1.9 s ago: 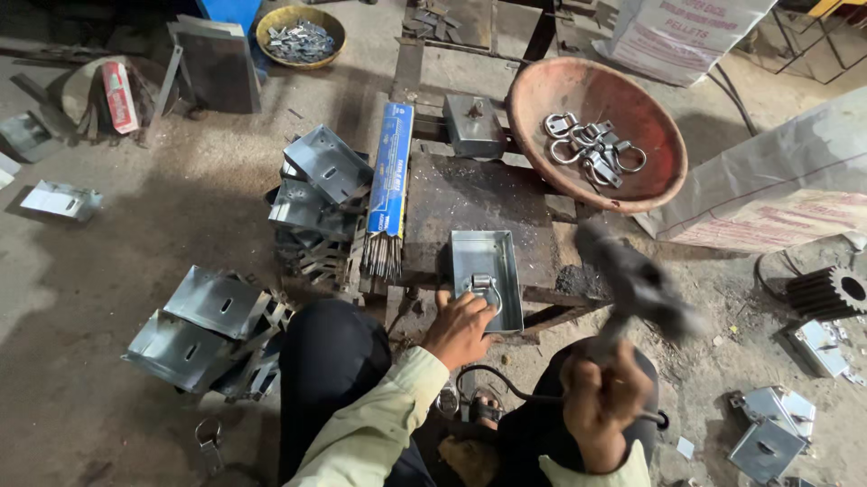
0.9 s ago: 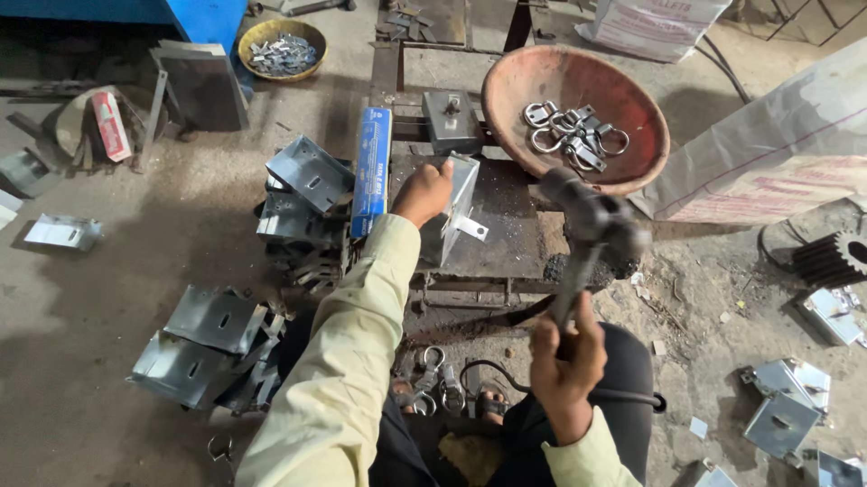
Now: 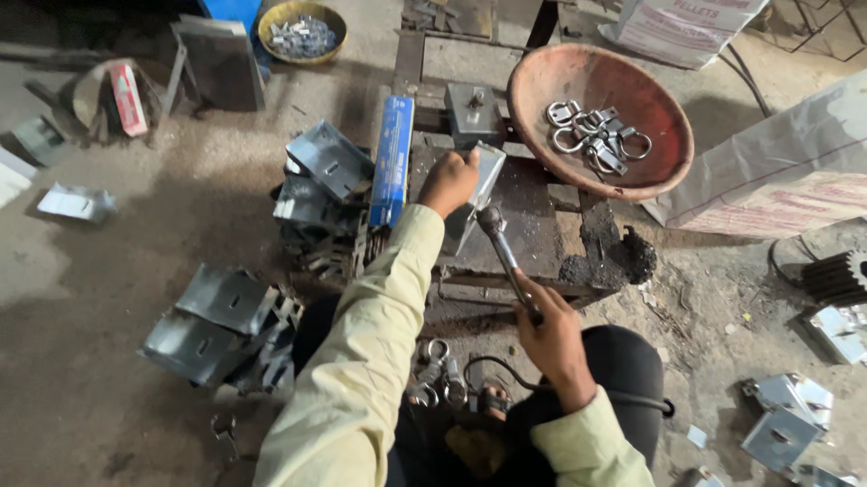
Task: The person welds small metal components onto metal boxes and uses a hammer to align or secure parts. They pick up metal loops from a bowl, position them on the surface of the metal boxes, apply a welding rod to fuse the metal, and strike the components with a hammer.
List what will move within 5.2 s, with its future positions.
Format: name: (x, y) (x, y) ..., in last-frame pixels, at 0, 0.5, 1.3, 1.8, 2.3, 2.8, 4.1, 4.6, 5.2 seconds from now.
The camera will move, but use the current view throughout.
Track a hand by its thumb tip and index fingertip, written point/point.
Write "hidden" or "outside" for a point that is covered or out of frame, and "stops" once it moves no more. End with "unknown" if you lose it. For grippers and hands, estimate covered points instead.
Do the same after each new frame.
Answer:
metal box with ring latch: (474, 193) (467, 208) (472, 220) stops
metal-handled hammer: (504, 253) (561, 216) stops
red and black welding electrode holder: hidden hidden hidden (680, 279) (529, 277) (521, 278) (521, 278) (520, 274) (551, 274)
left hand: (479, 158)/(466, 180) (450, 232)/(451, 246) (473, 206)/(472, 204) stops
right hand: (519, 310)/(525, 275) (565, 258)/(567, 234) (712, 423)/(685, 408) (688, 304)/(678, 290) (494, 301)/(541, 276) (488, 302)/(537, 278) (495, 302)/(536, 275) (485, 299)/(533, 272) (517, 294)/(567, 275)

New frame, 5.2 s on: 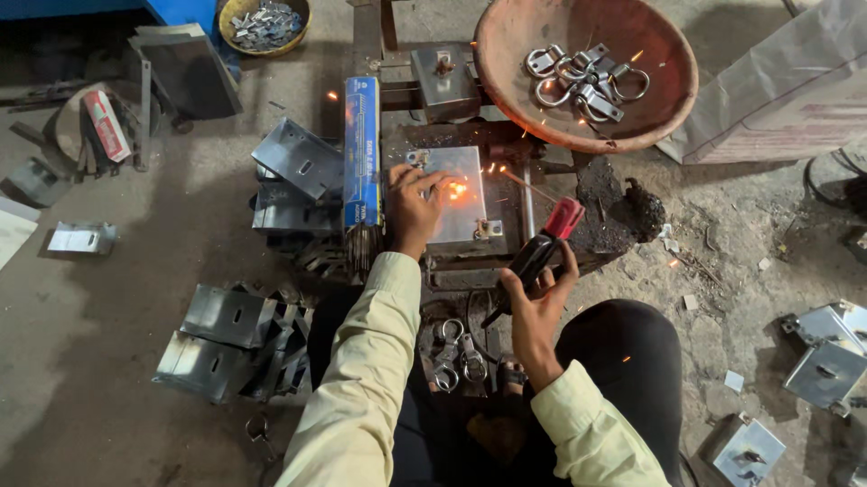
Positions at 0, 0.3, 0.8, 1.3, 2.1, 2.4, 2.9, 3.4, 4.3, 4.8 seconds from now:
metal box with ring latch: (451, 195) (450, 193) (452, 192) (451, 193) (457, 191) (485, 206) (500, 266) (497, 202) (466, 201) (466, 201)
red and black welding electrode holder: (543, 245) (511, 246) (507, 245) (674, 253) hidden hidden hidden hidden (643, 226) (532, 251)
left hand: (446, 181)/(446, 172) (446, 179)/(444, 172) (438, 182)/(443, 170) (445, 178)/(446, 171) (498, 237)/(418, 213) (412, 210)/(444, 198) (431, 286)/(488, 269) (464, 243)/(436, 207) (495, 420)/(495, 390) (488, 396)/(481, 373)
right hand: (508, 273)/(562, 243) (480, 281)/(530, 242) (477, 279)/(523, 238) (666, 263)/(670, 247) (717, 369)/(722, 357) (685, 392)/(688, 374) (527, 233)/(571, 147) (745, 382)/(701, 393) (616, 250)/(640, 229) (492, 284)/(552, 245)

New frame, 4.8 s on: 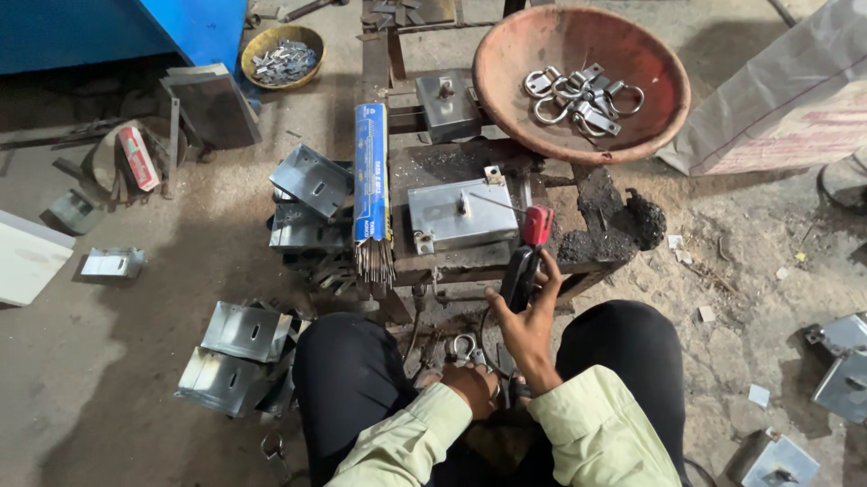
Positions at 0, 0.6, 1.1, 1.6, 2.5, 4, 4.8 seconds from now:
red and black welding electrode holder: (526, 260) (521, 255) (521, 252) (524, 247) (434, 275) (433, 264) (461, 263)
left hand: (493, 407)/(486, 385) (491, 411)/(485, 386) (496, 420)/(494, 388) (488, 412)/(482, 387) (497, 405)/(511, 364) (517, 381)/(513, 351) (506, 391)/(505, 367)
right hand: (489, 292)/(544, 253) (491, 289)/(537, 246) (491, 290)/(534, 241) (499, 285)/(538, 239) (464, 320)/(445, 289) (455, 306)/(434, 273) (492, 307)/(479, 286)

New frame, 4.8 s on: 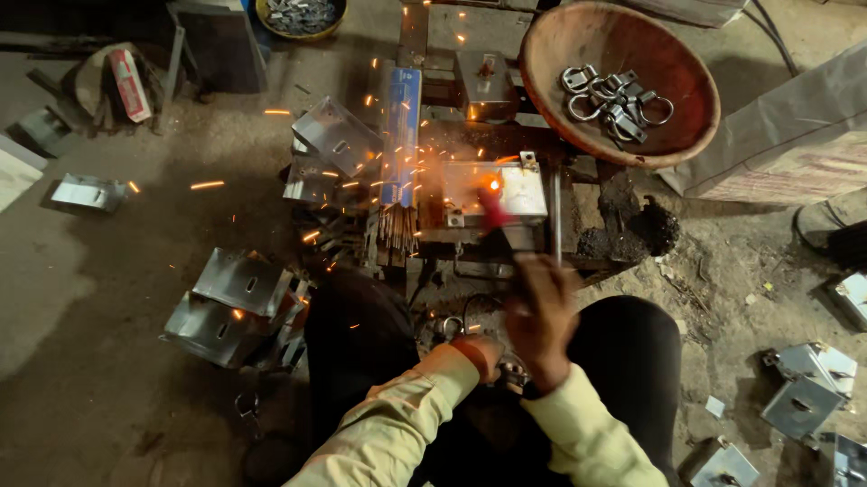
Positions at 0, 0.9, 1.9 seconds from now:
left hand: (502, 374)/(501, 352) (476, 225)/(440, 159) (290, 277)/(283, 273)
right hand: (524, 285)/(522, 261) (674, 374)/(675, 385) (531, 377)/(530, 356)

